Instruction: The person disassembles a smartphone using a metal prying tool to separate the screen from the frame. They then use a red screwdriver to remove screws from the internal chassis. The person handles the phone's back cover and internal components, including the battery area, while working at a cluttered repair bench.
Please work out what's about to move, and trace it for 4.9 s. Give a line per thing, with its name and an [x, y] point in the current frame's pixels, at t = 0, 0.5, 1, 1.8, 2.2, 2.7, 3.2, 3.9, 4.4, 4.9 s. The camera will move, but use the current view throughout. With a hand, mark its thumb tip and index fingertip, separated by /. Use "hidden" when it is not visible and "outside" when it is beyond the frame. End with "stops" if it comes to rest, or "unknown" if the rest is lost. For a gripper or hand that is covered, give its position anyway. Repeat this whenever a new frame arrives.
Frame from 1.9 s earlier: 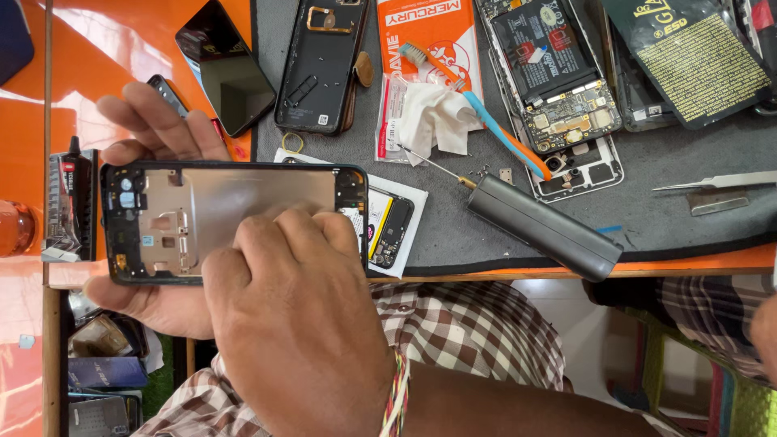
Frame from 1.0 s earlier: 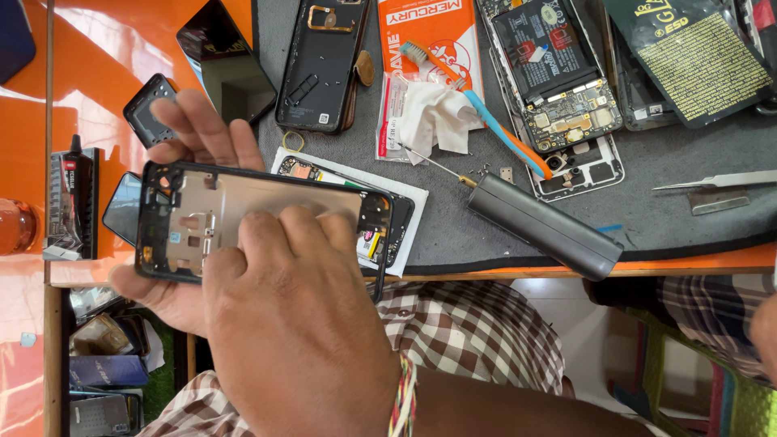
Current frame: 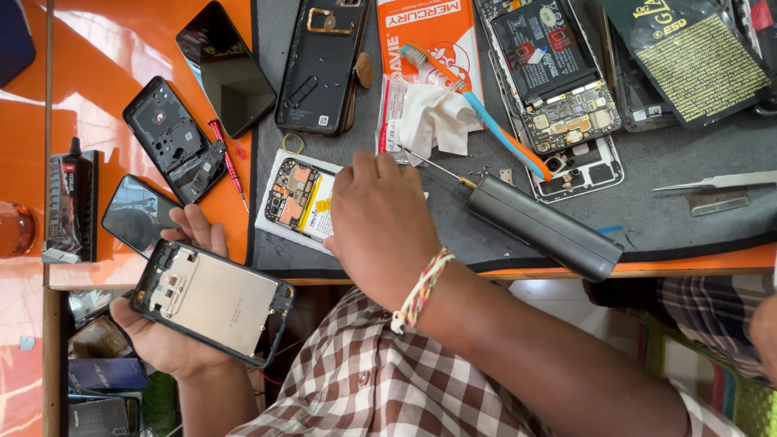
teal phone back housing: [212, 303] [240, 313] [258, 313] [258, 306] [229, 292] [165, 273] hidden hidden hidden hidden
phone screen and chassis with battery: [316, 204] [313, 201] [321, 203] [276, 201] [201, 204] [184, 228] [209, 240] [207, 247] [225, 247] [247, 231]
left hand: [114, 300]/[172, 241] [141, 308]/[204, 244] [153, 309]/[229, 246] [147, 297]/[217, 222] [129, 276]/[176, 219] [128, 279]/[204, 202] [110, 268]/[185, 178] [95, 264]/[158, 161] [95, 276]/[141, 157] [122, 273]/[156, 152]
right hand: [331, 245]/[353, 193] [340, 248]/[350, 179] [336, 216]/[354, 187] [291, 212]/[295, 177] [248, 255]/[246, 194] [147, 295]/[232, 257] [183, 327]/[179, 262] [208, 325]/[166, 249] [231, 323]/[208, 256] [215, 323]/[217, 264]

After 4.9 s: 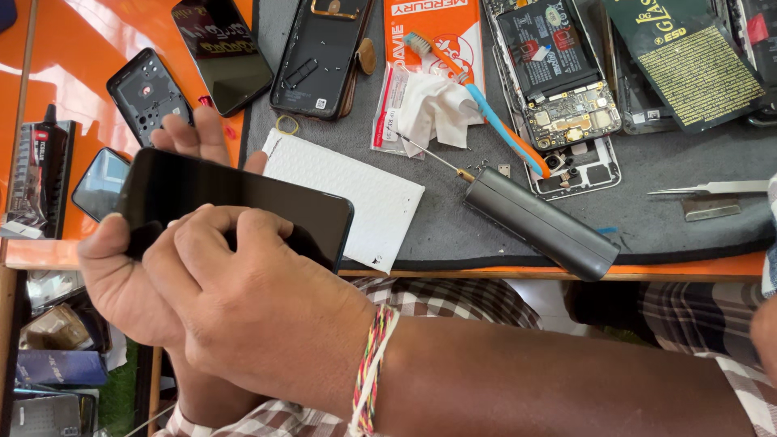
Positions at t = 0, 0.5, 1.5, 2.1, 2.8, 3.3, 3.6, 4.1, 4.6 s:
teal phone back housing: hidden hidden [308, 190] [319, 158] [313, 162] [323, 176] [331, 176] [332, 186] [338, 179]
phone screen and chassis with battery: [237, 209] [253, 211] [308, 225] [311, 198] [307, 203] [320, 214] [325, 213] [327, 221] [335, 216]
left hand: [97, 243]/[144, 119] [162, 240]/[195, 132] [229, 198]/[251, 162] [231, 189]/[241, 146] [231, 200]/[228, 156] [227, 161]/[281, 159] [240, 174]/[278, 155] [239, 177]/[257, 198] [263, 182]/[297, 139]
right hand: [195, 304]/[202, 241] [234, 310]/[234, 267] [329, 229]/[343, 220] [345, 209]/[337, 192] [349, 216]/[340, 196] [350, 223]/[344, 209] [356, 222]/[351, 200] [359, 228]/[348, 202] [362, 221]/[348, 197]

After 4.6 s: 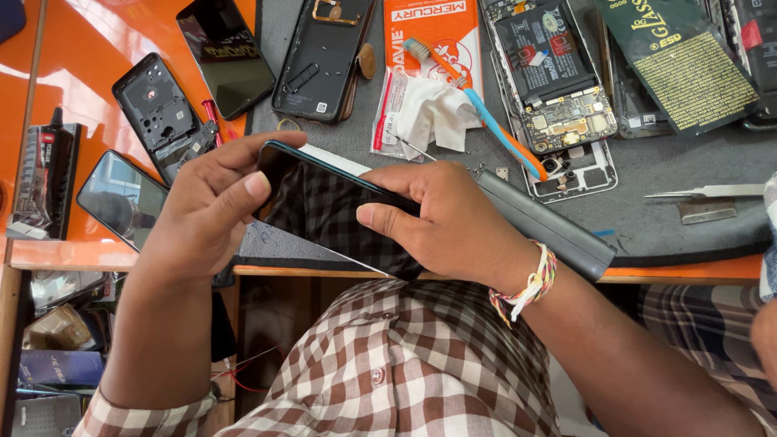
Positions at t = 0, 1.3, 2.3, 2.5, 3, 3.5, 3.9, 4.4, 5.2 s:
teal phone back housing: [340, 176] [336, 177] hidden hidden hidden [260, 191] [241, 193] [286, 191] [315, 222]
phone screen and chassis with battery: [336, 212] [331, 210] [320, 180] [317, 168] [319, 159] [259, 184] [241, 182] [286, 194] [315, 227]
left hand: [266, 177]/[300, 137] [272, 158]/[293, 144] [120, 84]/[257, 89] [242, 153]/[291, 145] [305, 183]/[310, 230] [270, 206]/[267, 188] [260, 205]/[255, 146] [273, 202]/[246, 186] [297, 229]/[285, 215]
right hand: [363, 217]/[349, 195] [357, 218]/[344, 189] [366, 162]/[344, 172] [360, 161]/[336, 161] [357, 172]/[380, 201] [317, 222]/[300, 180] [321, 218]/[280, 161] [323, 218]/[329, 199] [408, 222]/[438, 164]

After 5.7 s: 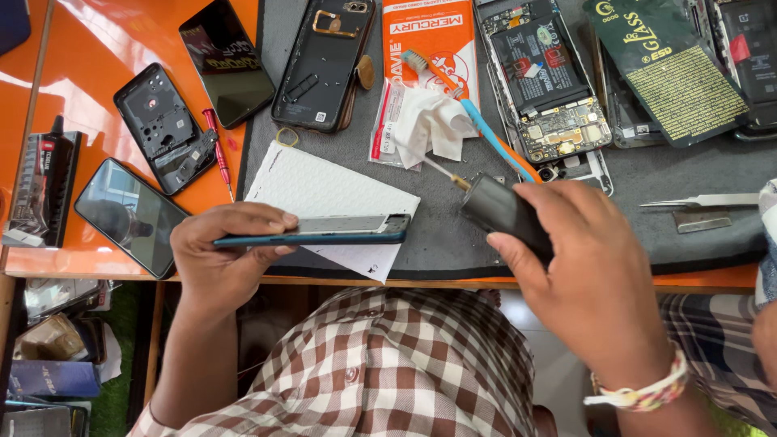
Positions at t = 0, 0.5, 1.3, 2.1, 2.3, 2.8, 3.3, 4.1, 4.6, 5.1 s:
teal phone back housing: [311, 238] [223, 281] [371, 236] [386, 222] [384, 229] [378, 212] [359, 189] [365, 181] [346, 188] [314, 192]
phone screen and chassis with battery: [311, 243] [334, 243] [371, 243] [386, 228] [384, 234] [378, 221] [362, 209] [367, 216] [359, 225] [346, 236]
dark gray electric rotary tool: [516, 218] [297, 153] [328, 153] stops
metal tweezers: [709, 200] [709, 200] [709, 200] [709, 200] [709, 200] hidden hidden [519, 162] [477, 160] [423, 184]
left hand: [290, 242]/[279, 232] [197, 286]/[181, 280] [343, 243]/[334, 226] [361, 235]/[351, 216] [360, 240]/[350, 223] [351, 228]/[345, 208] [334, 210]/[326, 192] [341, 204]/[336, 189] [344, 211]/[344, 197] [342, 214]/[342, 201]
right hand: [489, 236]/[518, 184] [297, 178]/[314, 148] [551, 157]/[564, 129] [730, 135]/[768, 96] [760, 114]/outside [712, 171]/[760, 188] [700, 192]/[752, 189] [463, 208]/[466, 177] [378, 171]/[417, 149] [350, 188]/[386, 176]

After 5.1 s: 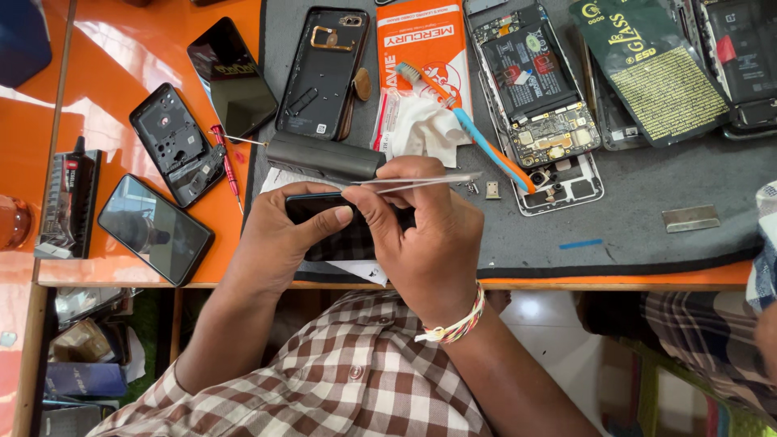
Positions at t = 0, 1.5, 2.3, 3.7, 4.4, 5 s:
teal phone back housing: [318, 195] [363, 237] [365, 239] [378, 223] [366, 231] [365, 234]
phone screen and chassis with battery: [350, 237] [363, 245] [365, 247] [341, 256] [387, 229] [381, 239]
metal tweezers: [410, 182] [406, 344] [401, 350] [420, 287] [380, 351] [377, 364]
left hand: [345, 215]/[345, 204] [340, 251]/[328, 234] [341, 252]/[330, 234] [351, 243]/[347, 230] [345, 247]/[330, 239] [342, 258]/[332, 246]
right hand: [347, 189]/[381, 177] [336, 293]/[354, 273] [338, 305]/[350, 282] [350, 248]/[368, 226] [337, 295]/[339, 270] [330, 304]/[335, 277]

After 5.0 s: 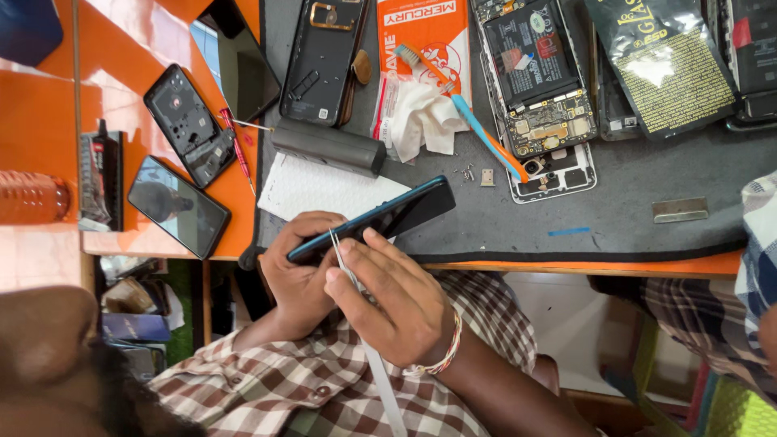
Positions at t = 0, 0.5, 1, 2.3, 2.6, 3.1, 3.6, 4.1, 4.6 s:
teal phone back housing: [367, 217] [371, 200] [423, 188] [386, 294] [360, 214] [300, 208] [302, 194] [284, 150] [309, 154]
phone screen and chassis with battery: [382, 222] [408, 209] [338, 241] [405, 291] [366, 231] [306, 240] [303, 211] [280, 153] [305, 157]
metal tweezers: [370, 346] [394, 275] [384, 221] [372, 341] [387, 343] [431, 201] [440, 182] stops
left hand: [346, 240]/[337, 229] [347, 225]/[346, 212] [348, 214]/[352, 203] [369, 308]/[356, 301] [335, 240]/[324, 228] [271, 225]/[274, 211] [280, 196]/[267, 163] [296, 176]/[306, 135] [335, 192]/[321, 136]
right hand: [332, 289]/[335, 267] [342, 240]/[360, 225] [333, 204]/[354, 195] [363, 353]/[364, 346] [342, 308]/[368, 287] [453, 238]/[478, 230] [359, 239]/[368, 220] [325, 230]/[338, 176] [388, 237]/[363, 182]

